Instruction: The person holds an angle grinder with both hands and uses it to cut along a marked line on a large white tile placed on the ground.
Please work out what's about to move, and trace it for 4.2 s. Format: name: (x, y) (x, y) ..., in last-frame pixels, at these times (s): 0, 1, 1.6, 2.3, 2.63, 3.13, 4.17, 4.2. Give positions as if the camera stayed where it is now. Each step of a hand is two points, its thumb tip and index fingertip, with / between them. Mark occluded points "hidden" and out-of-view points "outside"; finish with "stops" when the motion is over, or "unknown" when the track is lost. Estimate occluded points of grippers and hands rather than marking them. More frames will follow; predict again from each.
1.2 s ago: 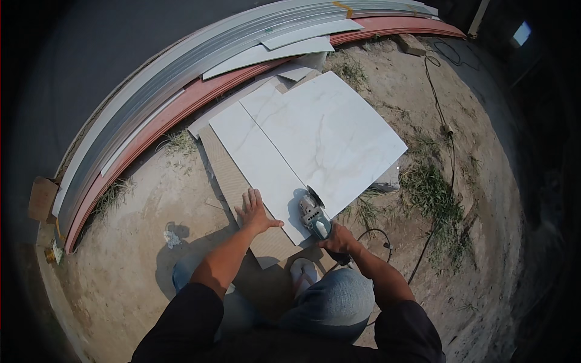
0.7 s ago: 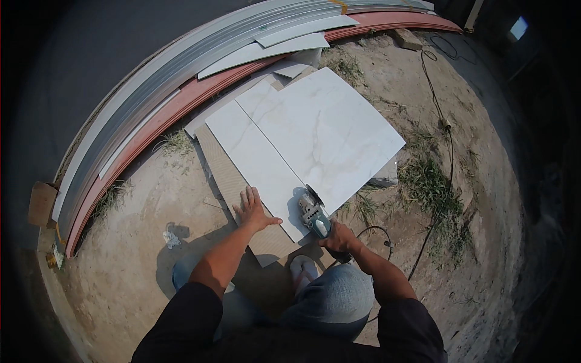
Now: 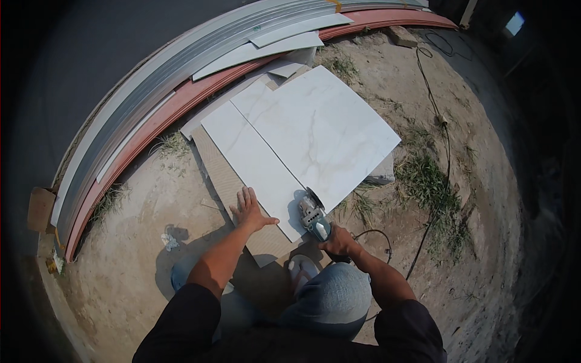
right hand: (319, 246)/(332, 228) (317, 250)/(328, 234) (315, 250)/(325, 235) (318, 254)/(327, 238) (320, 256)/(329, 239) (323, 258)/(331, 241) (310, 247)/(311, 233) (314, 248)/(315, 234)

